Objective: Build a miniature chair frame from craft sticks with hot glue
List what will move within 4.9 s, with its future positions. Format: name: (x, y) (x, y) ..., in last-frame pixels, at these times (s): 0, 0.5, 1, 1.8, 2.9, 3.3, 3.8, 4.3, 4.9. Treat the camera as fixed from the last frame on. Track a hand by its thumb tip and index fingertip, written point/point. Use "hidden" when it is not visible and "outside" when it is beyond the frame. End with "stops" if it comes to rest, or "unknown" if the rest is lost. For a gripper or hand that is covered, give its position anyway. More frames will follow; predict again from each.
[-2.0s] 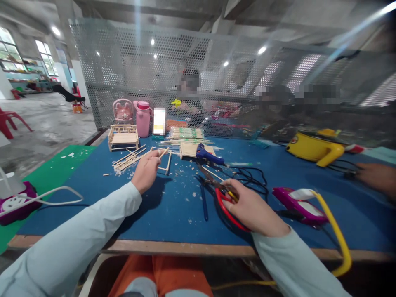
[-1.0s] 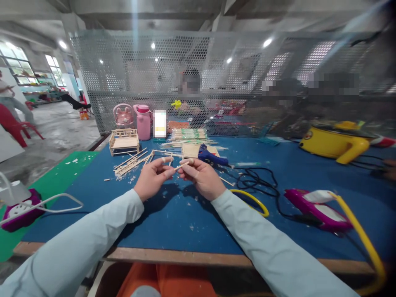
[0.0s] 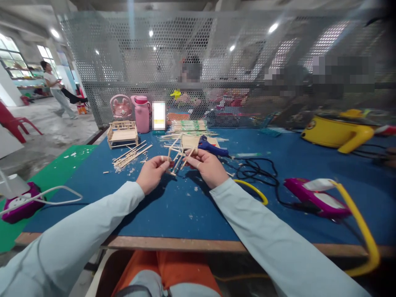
wooden stick chair frame: (176, 155) (171, 158) (170, 158) (172, 158) (172, 158) (167, 151) (172, 150) (175, 156) (177, 157)
left hand: (173, 162)/(172, 162) (172, 170)/(174, 171) (172, 171)/(175, 171) (173, 170)/(175, 170) (172, 176)/(176, 172) (173, 162)/(168, 152) (171, 159)/(169, 148) (160, 159)/(171, 152) (164, 155)/(169, 146)
right hand: (185, 158)/(185, 154) (177, 166)/(176, 162) (176, 167)/(175, 164) (176, 168)/(172, 165) (176, 171)/(174, 169) (188, 154)/(183, 152) (191, 149)/(185, 152) (190, 152)/(181, 146) (193, 150)/(185, 150)

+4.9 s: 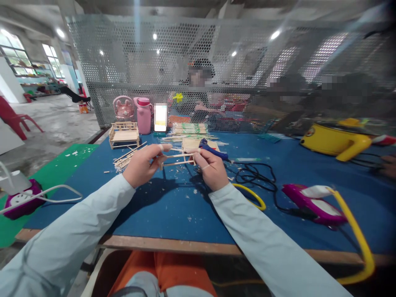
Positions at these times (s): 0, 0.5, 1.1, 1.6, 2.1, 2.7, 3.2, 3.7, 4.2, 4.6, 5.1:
wooden stick chair frame: (178, 159) (176, 160) (181, 169) (181, 176) (175, 174) (176, 163) (177, 157) (185, 155) (183, 157) (174, 162) (172, 166)
left hand: (164, 157)/(170, 149) (168, 149)/(171, 136) (163, 150)/(163, 145) (162, 161)/(165, 156) (167, 153)/(166, 151) (167, 157)/(167, 146) (165, 157)/(167, 147) (174, 172)/(171, 150) (182, 179)/(180, 160) (177, 179)/(176, 174) (171, 190)/(177, 177)
right hand: (193, 153)/(186, 153) (196, 149)/(191, 152) (206, 141)/(193, 149) (188, 157)/(188, 151) (186, 159)/(187, 153) (190, 156)/(194, 147) (186, 162)/(190, 149) (194, 160)/(201, 138) (195, 161)/(192, 136) (187, 172)/(173, 145) (181, 182)/(178, 180)

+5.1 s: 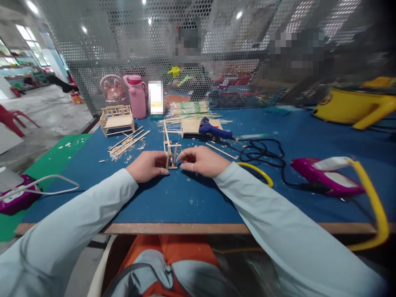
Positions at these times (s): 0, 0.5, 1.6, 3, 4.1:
wooden stick chair frame: (171, 149) (169, 147) (170, 146) (172, 136) (165, 148)
left hand: (171, 173)/(176, 160) (170, 168)/(175, 158) (169, 168)/(172, 146) (168, 143)/(159, 124) (146, 143)/(153, 137)
right hand: (182, 165)/(179, 163) (175, 166)/(174, 166) (172, 162)/(172, 164) (183, 122)/(178, 123) (210, 127)/(210, 121)

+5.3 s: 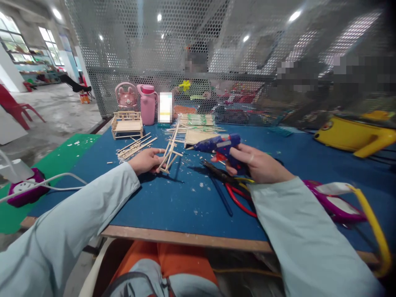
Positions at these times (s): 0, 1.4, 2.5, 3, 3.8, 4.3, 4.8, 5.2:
wooden stick chair frame: (171, 151) (167, 150) (158, 138) (159, 138) (162, 137) (163, 139) (168, 141) (168, 142)
blue hot glue gun: (221, 146) (203, 161) (205, 155) (206, 154) (208, 153) (226, 142) (223, 132) (222, 133)
left hand: (169, 159)/(169, 154) (174, 159)/(175, 148) (166, 147)/(166, 150) (166, 146)/(166, 150) (167, 147)/(167, 152) (163, 149)/(162, 153) (166, 150)/(165, 155) (166, 150)/(166, 155)
right hand: (227, 147)/(220, 149) (210, 166)/(202, 169) (211, 163)/(205, 164) (212, 163)/(207, 165) (214, 161)/(209, 163) (228, 149)/(218, 149) (224, 141)/(219, 144) (223, 142)/(219, 144)

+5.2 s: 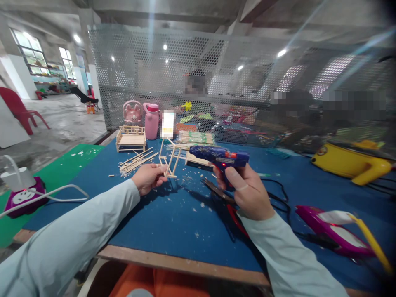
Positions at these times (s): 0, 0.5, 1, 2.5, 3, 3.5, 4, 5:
blue hot glue gun: (222, 157) (224, 158) (222, 159) (215, 181) (211, 182) (214, 182) (213, 183) (212, 186)
right hand: (224, 165)/(219, 166) (225, 166)/(221, 167) (223, 168)/(219, 169) (221, 187)/(213, 187) (219, 191)/(207, 183) (222, 191)/(211, 185) (221, 191)/(210, 187) (223, 194)/(211, 190)

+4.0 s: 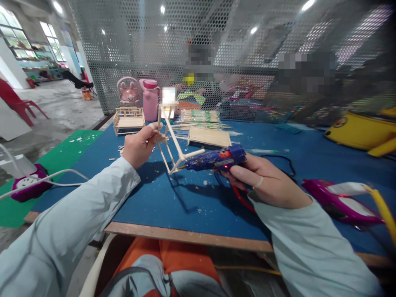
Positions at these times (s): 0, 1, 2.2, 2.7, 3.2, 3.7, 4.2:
wooden stick chair frame: (172, 140) (172, 140) (173, 140) (173, 144) (172, 152) (174, 160) (175, 162)
blue hot glue gun: (218, 159) (218, 162) (220, 161) (238, 144) (224, 137) (216, 133) (217, 135)
left hand: (158, 135)/(160, 127) (158, 135)/(161, 128) (159, 135)/(161, 127) (163, 141)/(164, 135) (161, 157)/(156, 163) (168, 152)/(156, 164) (164, 141)/(156, 153)
right hand: (227, 167)/(215, 164) (230, 170)/(216, 167) (233, 169)/(221, 167) (247, 151)/(234, 147) (226, 140)/(224, 133) (217, 139)/(221, 125) (223, 146)/(223, 131)

